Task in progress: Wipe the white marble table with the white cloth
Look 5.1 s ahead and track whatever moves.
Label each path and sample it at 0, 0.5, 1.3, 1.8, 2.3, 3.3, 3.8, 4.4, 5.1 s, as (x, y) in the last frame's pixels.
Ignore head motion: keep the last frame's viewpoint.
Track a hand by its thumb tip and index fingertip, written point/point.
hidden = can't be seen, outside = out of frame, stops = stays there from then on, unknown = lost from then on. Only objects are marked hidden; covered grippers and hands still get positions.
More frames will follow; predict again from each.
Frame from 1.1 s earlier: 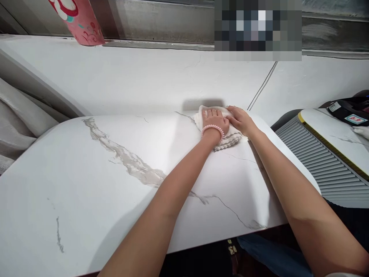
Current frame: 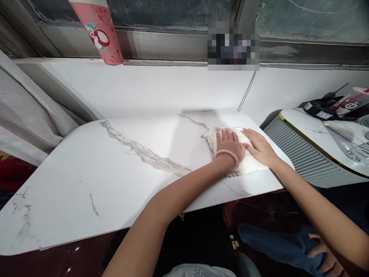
white cloth: (238, 152) (228, 167) (195, 129) (183, 125) (181, 132) (176, 184) (163, 144) (156, 126) (149, 139)
left hand: (242, 143)/(232, 133) (230, 156)/(223, 143) (196, 119)/(194, 114) (182, 115)/(183, 112) (179, 123)/(179, 118) (178, 171)/(178, 155) (162, 132)/(164, 126) (155, 117)/(157, 112) (148, 130)/(150, 123)
right hand: (243, 144)/(239, 133) (230, 156)/(229, 144) (199, 119)/(198, 114) (187, 115)/(187, 111) (184, 123)/(183, 118) (181, 171)/(180, 155) (167, 133)/(166, 126) (159, 117)/(159, 112) (153, 130)/(154, 123)

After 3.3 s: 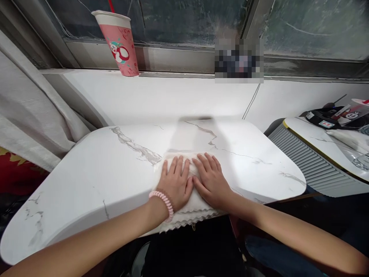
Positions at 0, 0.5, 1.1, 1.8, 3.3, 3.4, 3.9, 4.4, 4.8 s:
white cloth: (189, 191) (173, 150) (165, 133) (159, 145) (147, 140) (145, 137) (125, 139) (104, 171) (107, 199)
left hand: (191, 178)/(189, 162) (173, 139)/(174, 132) (165, 124)/(167, 119) (159, 136)/(160, 130) (146, 130)/(150, 126) (145, 128)/(149, 124) (122, 128)/(126, 124) (103, 159)/(109, 150) (102, 183)/(110, 170)
right hand: (194, 178)/(192, 162) (177, 139)/(176, 132) (169, 124)/(169, 119) (164, 136)/(164, 129) (147, 132)/(146, 124) (146, 130)/(144, 122) (125, 131)/(124, 124) (103, 164)/(105, 151) (105, 191)/(105, 173)

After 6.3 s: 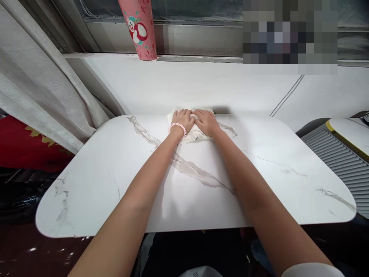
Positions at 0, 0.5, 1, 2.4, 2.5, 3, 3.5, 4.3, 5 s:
white cloth: (193, 126) (193, 148) (202, 183) (232, 130) (234, 129) (239, 152) (282, 196) (268, 151) (245, 128)
left hand: (191, 117)/(191, 113) (194, 137)/(192, 128) (204, 170)/(200, 152) (234, 119)/(228, 112) (236, 120)/(231, 113) (245, 141)/(239, 130) (285, 185)/(273, 161) (274, 140)/(267, 130) (254, 118)/(250, 112)
right hand: (196, 119)/(191, 114) (199, 139)/(193, 131) (209, 175)/(198, 160) (237, 121)/(229, 115) (239, 123)/(231, 115) (247, 144)/(240, 132) (289, 187)/(278, 168) (270, 139)/(264, 129) (254, 117)/(249, 111)

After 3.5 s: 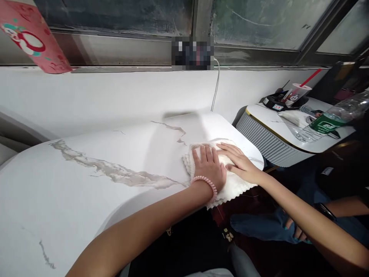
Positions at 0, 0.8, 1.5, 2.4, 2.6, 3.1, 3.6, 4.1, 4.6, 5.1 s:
white cloth: (222, 173) (213, 141) (194, 126) (200, 154) (206, 164) (195, 177) (176, 148) (171, 134) (169, 129) (176, 148)
left hand: (222, 164)/(213, 148) (212, 131)/(207, 124) (196, 116)/(194, 112) (201, 143)/(196, 133) (207, 153)/(203, 141) (195, 163)/(192, 149) (176, 138)/(175, 129) (170, 124)/(169, 119) (167, 120)/(167, 116) (174, 138)/(172, 129)
right hand: (224, 164)/(215, 153) (211, 131)/(207, 123) (197, 115)/(193, 111) (201, 140)/(197, 132) (209, 148)/(205, 140) (197, 158)/(192, 147) (179, 135)/(175, 128) (172, 123)/(169, 118) (170, 118)/(169, 113) (177, 135)/(174, 130)

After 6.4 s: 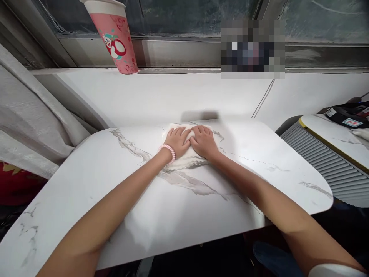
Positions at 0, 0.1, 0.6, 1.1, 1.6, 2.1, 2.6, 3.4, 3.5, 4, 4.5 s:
white cloth: (188, 148) (187, 143) (183, 133) (180, 134) (174, 183) (154, 213) (147, 153) (136, 140) (132, 139) (110, 221) (66, 227)
left hand: (189, 139)/(190, 131) (187, 135)/(189, 127) (182, 124)/(183, 119) (179, 126)/(180, 121) (175, 170)/(178, 158) (155, 194)/(161, 174) (146, 141)/(151, 134) (136, 127)/(140, 123) (133, 128)/(137, 124) (110, 199)/(119, 174) (67, 199)/(81, 177)
right hand: (193, 137)/(190, 132) (191, 133)/(188, 129) (187, 122)/(184, 120) (184, 124)/(181, 120) (181, 175)/(176, 158) (165, 196)/(159, 170) (147, 145)/(151, 130) (137, 130)/(142, 124) (133, 132)/(138, 125) (103, 218)/(110, 184) (54, 221)/(66, 190)

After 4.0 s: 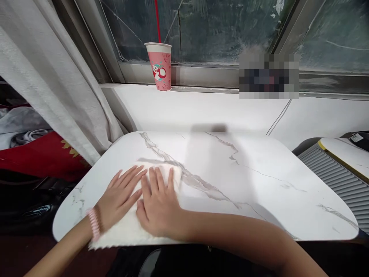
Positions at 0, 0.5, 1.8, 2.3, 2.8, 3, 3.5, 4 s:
white cloth: (137, 206) (103, 205) (154, 147) (168, 203) (188, 161) (187, 147) (190, 142) (194, 159)
left hand: (137, 188)/(146, 169) (106, 183)/(116, 167) (152, 137)/(155, 133) (169, 184)/(166, 167) (191, 149)/(189, 142) (188, 137)/(188, 132) (190, 133)/(189, 129) (194, 149)/(192, 141)
right hand: (135, 201)/(141, 175) (100, 197)/(108, 175) (153, 141)/(151, 136) (171, 196)/(164, 179) (191, 150)/(190, 142) (191, 139)/(188, 132) (194, 135)/(191, 129) (198, 150)/(194, 142)

